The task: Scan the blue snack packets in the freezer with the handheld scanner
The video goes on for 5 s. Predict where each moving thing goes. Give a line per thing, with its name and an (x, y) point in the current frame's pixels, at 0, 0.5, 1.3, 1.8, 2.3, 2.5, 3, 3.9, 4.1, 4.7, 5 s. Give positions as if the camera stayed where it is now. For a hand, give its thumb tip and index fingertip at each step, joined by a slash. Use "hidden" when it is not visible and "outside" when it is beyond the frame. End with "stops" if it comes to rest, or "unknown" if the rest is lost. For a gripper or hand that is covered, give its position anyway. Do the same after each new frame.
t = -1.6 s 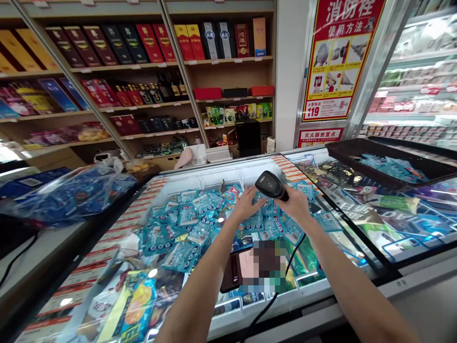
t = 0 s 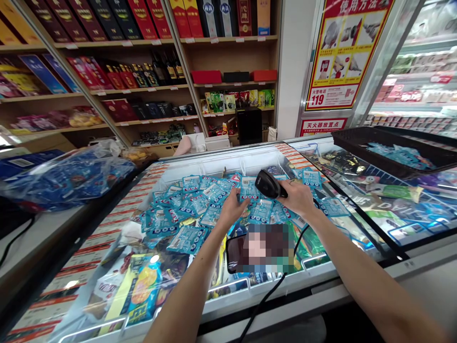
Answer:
black handheld barcode scanner: (270, 186) (271, 185) (261, 195) (251, 195) (251, 196) (250, 196) (248, 195) (257, 189) (255, 190) (255, 191) (253, 195)
blue snack packet: (247, 189) (233, 189) (228, 189) (224, 191) (225, 191) (225, 191) (225, 191) hidden hidden hidden hidden
blue snack packet: hidden hidden hidden hidden hidden hidden hidden (235, 206) (232, 203) (226, 191) (223, 190)
left hand: (249, 200)/(243, 193) (226, 191)/(223, 187) (224, 189)/(221, 187) (223, 190)/(219, 188) (223, 189)/(219, 188) (223, 189)/(219, 187) (223, 190)/(220, 188) (242, 202)/(243, 190) (242, 204)/(239, 190) (224, 193)/(219, 191) (224, 193)/(211, 185)
right hand: (277, 194)/(278, 184) (278, 193)/(279, 184) (271, 202)/(269, 193) (263, 199)/(259, 190) (262, 202)/(261, 194) (260, 202)/(259, 194) (259, 201)/(258, 193) (265, 197)/(266, 189) (264, 197)/(266, 190) (264, 199)/(264, 190) (263, 201)/(262, 194)

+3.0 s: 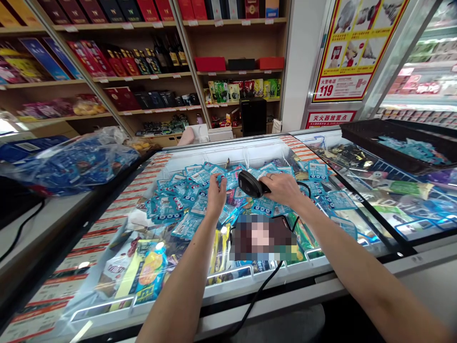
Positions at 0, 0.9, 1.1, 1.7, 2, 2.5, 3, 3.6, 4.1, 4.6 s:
black handheld barcode scanner: (253, 185) (261, 179) (260, 180) (259, 181) (257, 185) stops
blue snack packet: hidden (239, 195) (236, 192) (230, 180) stops
left hand: (227, 178)/(223, 177) (246, 192)/(247, 180) (246, 193)/(243, 180) (228, 182)/(223, 180) (228, 181)/(214, 174) (225, 179)/(217, 177) (226, 181)/(221, 178) stops

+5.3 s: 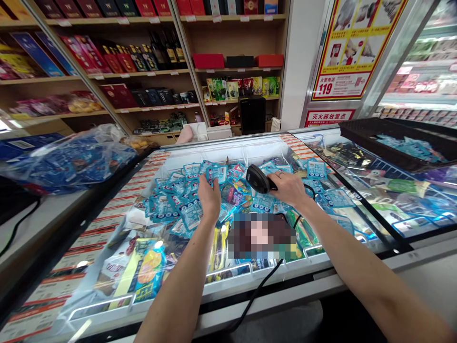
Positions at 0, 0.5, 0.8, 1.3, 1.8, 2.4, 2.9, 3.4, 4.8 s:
black handheld barcode scanner: (260, 179) (262, 178) (262, 179) (266, 175) (265, 175) (261, 180) (256, 185) (254, 187) (266, 174)
blue snack packet: hidden hidden hidden (248, 192) (246, 193) (233, 177) (232, 178) (231, 179) (224, 185)
left hand: (218, 179)/(209, 174) (230, 185)/(233, 178) (230, 186)/(229, 182) (256, 196)/(247, 198) (256, 202)/(246, 197) (227, 183)/(223, 173) (226, 183)/(224, 173) (226, 183)/(223, 173) (237, 189)/(240, 184)

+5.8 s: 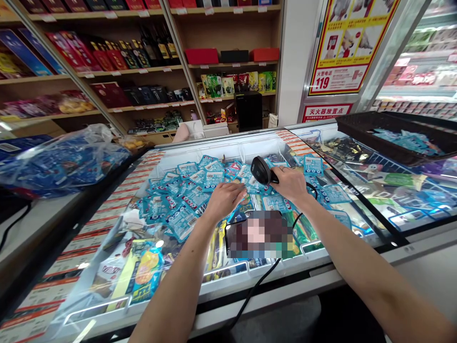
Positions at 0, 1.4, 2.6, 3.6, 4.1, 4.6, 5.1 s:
black handheld barcode scanner: (263, 171) (260, 174) (251, 183) (252, 182) (259, 174) stops
blue snack packet: (238, 204) (216, 176) (223, 176) (220, 174) (215, 180) hidden hidden
left hand: (245, 195)/(248, 190) (210, 179)/(208, 171) (217, 181)/(217, 169) (216, 182)/(215, 169) (234, 188)/(238, 187) (229, 185)/(227, 179) (251, 194)/(243, 186)
right hand: (272, 180)/(274, 172) (270, 182)/(270, 174) (263, 189)/(262, 180) (263, 188)/(261, 180) (270, 181)/(270, 174) stops

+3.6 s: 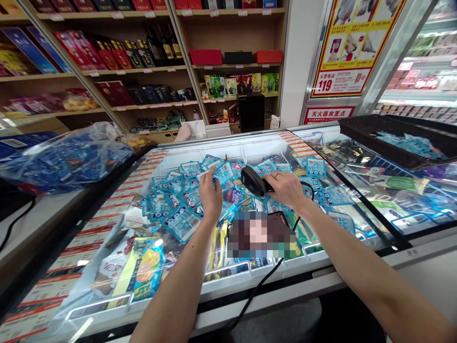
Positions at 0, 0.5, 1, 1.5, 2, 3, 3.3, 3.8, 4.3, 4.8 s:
black handheld barcode scanner: (255, 182) (262, 175) (264, 173) (264, 173) (264, 173) (262, 175) (261, 176) (259, 179) (256, 183) (254, 187)
blue snack packet: hidden hidden hidden (245, 192) (236, 175) (223, 174) (231, 178) stops
left hand: (219, 181)/(218, 168) (237, 188)/(241, 187) (232, 185)/(230, 178) (254, 194)/(246, 186) (240, 183)/(229, 174) (219, 176)/(213, 166) (227, 179)/(225, 170) (225, 179)/(229, 174) (226, 182)/(222, 167) (225, 181)/(227, 170)
right hand: (266, 189)/(265, 180) (273, 182)/(273, 174) (274, 181)/(274, 172) (275, 180)/(274, 172) (274, 181)/(274, 172) (273, 182)/(272, 174) (272, 184)/(270, 175) (270, 187)/(268, 177) (268, 189)/(266, 180) (267, 190)/(264, 184)

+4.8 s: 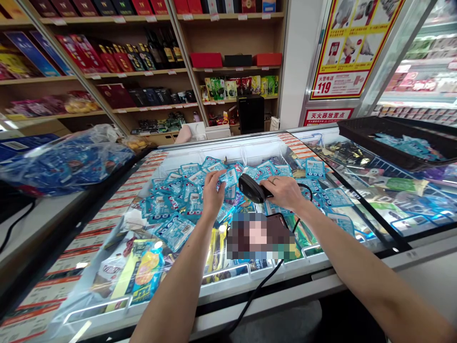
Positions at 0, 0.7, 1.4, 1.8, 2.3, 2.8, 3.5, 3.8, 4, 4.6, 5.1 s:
black handheld barcode scanner: (253, 189) (253, 190) (253, 189) (257, 183) (263, 177) (266, 173) (266, 172) (266, 172) (265, 173) (265, 174) (262, 176)
blue snack packet: (228, 179) (228, 179) (228, 179) (216, 172) hidden hidden hidden hidden hidden hidden hidden
blue snack packet: hidden hidden hidden hidden hidden hidden (243, 203) (239, 202) (239, 194) (236, 187) (221, 174)
left hand: (224, 183)/(227, 172) (223, 183)/(226, 171) (223, 183)/(226, 171) (219, 183)/(222, 171) (228, 188)/(234, 187) (227, 189)/(232, 186) (251, 202)/(258, 194) (248, 195)/(248, 195) (249, 195)/(245, 183) (235, 185)/(230, 179) (221, 180)/(214, 174)
right hand: (266, 192)/(263, 186) (266, 193)/(263, 186) (266, 192)/(263, 187) (268, 190)/(267, 181) (273, 184)/(272, 176) (274, 182)/(277, 174) (275, 181)/(277, 173) (276, 180)/(277, 173) (276, 180)/(276, 175) (276, 181)/(276, 175) (274, 184)/(273, 176)

